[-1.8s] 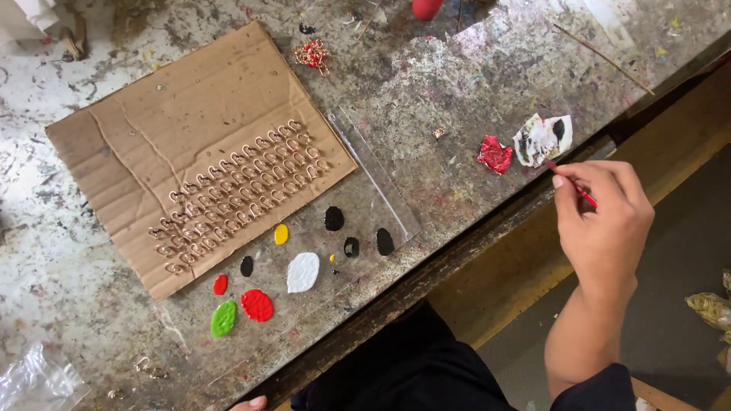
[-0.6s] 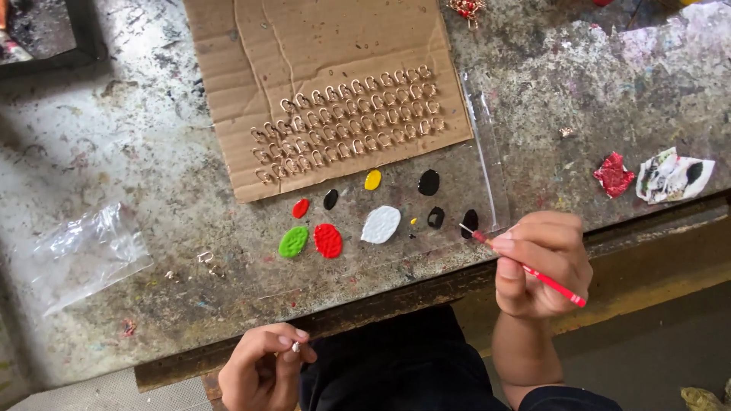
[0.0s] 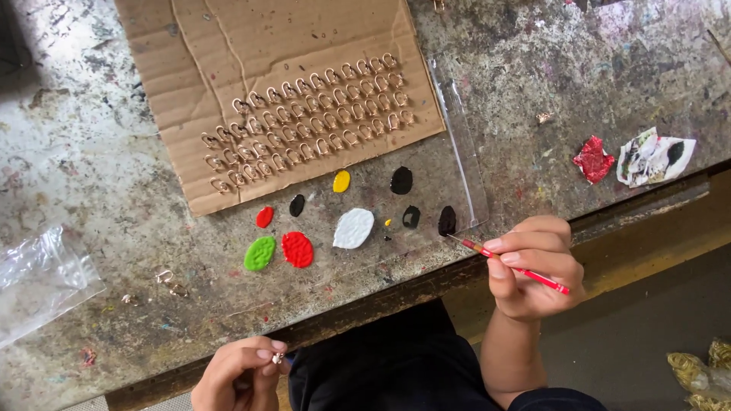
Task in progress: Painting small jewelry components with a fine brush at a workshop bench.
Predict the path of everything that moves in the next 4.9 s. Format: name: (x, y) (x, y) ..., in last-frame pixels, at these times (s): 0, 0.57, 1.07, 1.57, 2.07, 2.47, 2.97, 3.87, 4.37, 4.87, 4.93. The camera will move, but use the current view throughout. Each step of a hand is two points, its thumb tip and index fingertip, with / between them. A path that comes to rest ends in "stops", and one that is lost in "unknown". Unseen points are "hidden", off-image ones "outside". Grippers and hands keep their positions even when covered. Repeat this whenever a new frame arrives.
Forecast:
red fine-tipped paint brush: (511, 265) (507, 262) (509, 263) (510, 268) (430, 326) (348, 356) stops
left hand: (266, 349)/(269, 360) (281, 352)/(277, 355) (287, 351)/(282, 356) (285, 349)/(276, 353) (288, 351)/(281, 361) (273, 343)/(275, 347) stops
right hand: (496, 254)/(515, 261) (492, 253)/(508, 260) (493, 254)/(512, 260) (496, 260)/(515, 264) (412, 332)/(409, 330) (315, 361)/(322, 349) stops

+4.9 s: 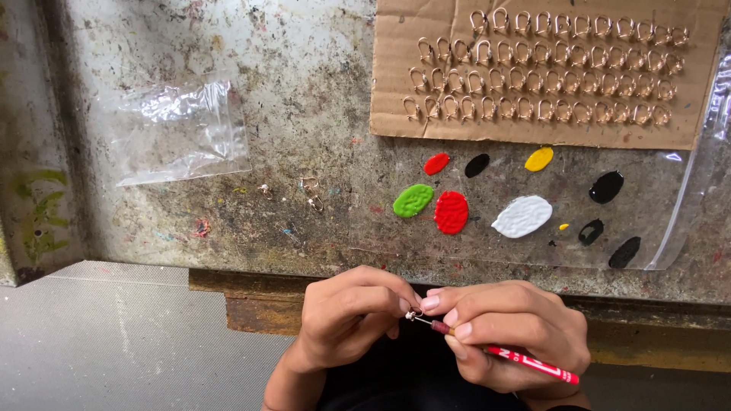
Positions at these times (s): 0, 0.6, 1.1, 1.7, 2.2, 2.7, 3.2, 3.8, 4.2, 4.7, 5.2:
red fine-tipped paint brush: (497, 352) (493, 355) (494, 352) (495, 352) (495, 352) (496, 352) (495, 351) (498, 354) (509, 357) outside (725, 320)
left hand: (397, 303)/(403, 306) (396, 302)/(399, 312) (397, 302)/(399, 311) (398, 303)/(401, 312) (398, 304)/(400, 312) (397, 304)/(402, 313) (397, 304)/(401, 313) (397, 304)/(400, 311) (402, 310)/(395, 311) (405, 312)/(395, 317) (415, 313)/(405, 319)
right hand: (452, 338)/(459, 334) (450, 348)/(457, 341) (452, 343)/(460, 339) (451, 344)/(459, 339) (453, 345)/(458, 339) (451, 343)/(458, 337) (451, 342)/(457, 337) (454, 348)/(460, 340) (472, 347)/(479, 340) (683, 299)/(706, 310) (680, 281)/(687, 286)

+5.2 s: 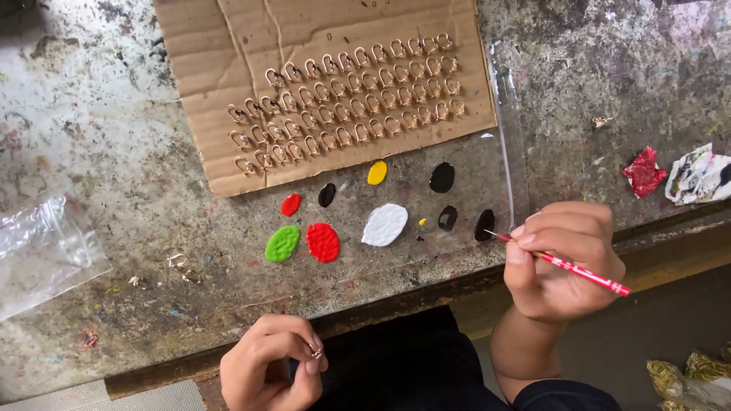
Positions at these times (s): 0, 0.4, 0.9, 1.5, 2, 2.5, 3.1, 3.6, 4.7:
red fine-tipped paint brush: (557, 261) (574, 270) (376, 368) (373, 357) stops
small rose-gold earring: (316, 353) (323, 353) (300, 354) (300, 348) stops
left hand: (315, 347)/(310, 355) (319, 343)/(311, 355) (290, 343)/(294, 347) (289, 339)/(292, 340) stops
right hand: (517, 240)/(528, 241) (534, 251)/(550, 251) (330, 365)/(338, 365) (326, 352)/(334, 354) stops

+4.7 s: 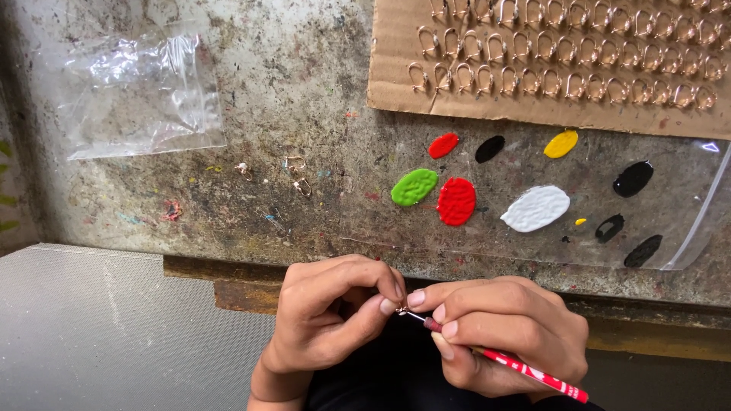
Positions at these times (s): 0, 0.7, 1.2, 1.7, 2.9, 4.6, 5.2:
red fine-tipped paint brush: (497, 355) (497, 357) (498, 357) (509, 363) (495, 357) (523, 380) outside
right hand: (441, 332)/(448, 330) (440, 333)/(446, 331) (442, 335)/(446, 331) (453, 338)/(467, 333) (435, 328)/(453, 330) (466, 356)/(489, 359) outside

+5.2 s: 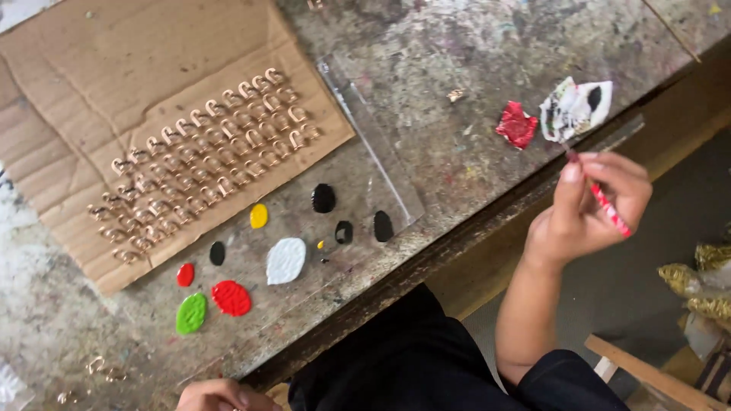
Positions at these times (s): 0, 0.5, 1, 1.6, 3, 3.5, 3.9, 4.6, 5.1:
red fine-tipped paint brush: (598, 193) (608, 176) (598, 182) (329, 397) (291, 391) stops
small rose-gold earring: hidden hidden (238, 406) (239, 390) (233, 383) stops
right hand: (578, 163)/(591, 173) (592, 151)/(605, 162) (590, 151)/(581, 173) (291, 401)/(297, 397) (260, 394)/(261, 389) (273, 396)/(263, 388) (266, 397)/(264, 390) stops

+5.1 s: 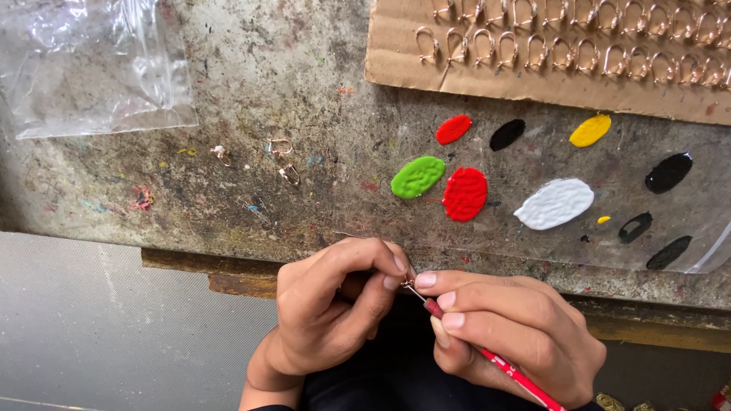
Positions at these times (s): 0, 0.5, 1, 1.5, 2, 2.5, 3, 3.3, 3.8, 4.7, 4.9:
red fine-tipped paint brush: (489, 355) (489, 355) (488, 356) (489, 356) (490, 356) (489, 357) (487, 356) (487, 356) (489, 356) (511, 363) (528, 371)
right hand: (435, 325)/(450, 322) (435, 322)/(451, 322) (433, 326)/(449, 324) (434, 327)/(451, 324) (434, 326)/(450, 322) (433, 327)/(450, 323) (434, 324)/(446, 321) (433, 324)/(448, 321) (435, 326)/(449, 322) (450, 331)/(471, 324) (472, 334)/(491, 328)

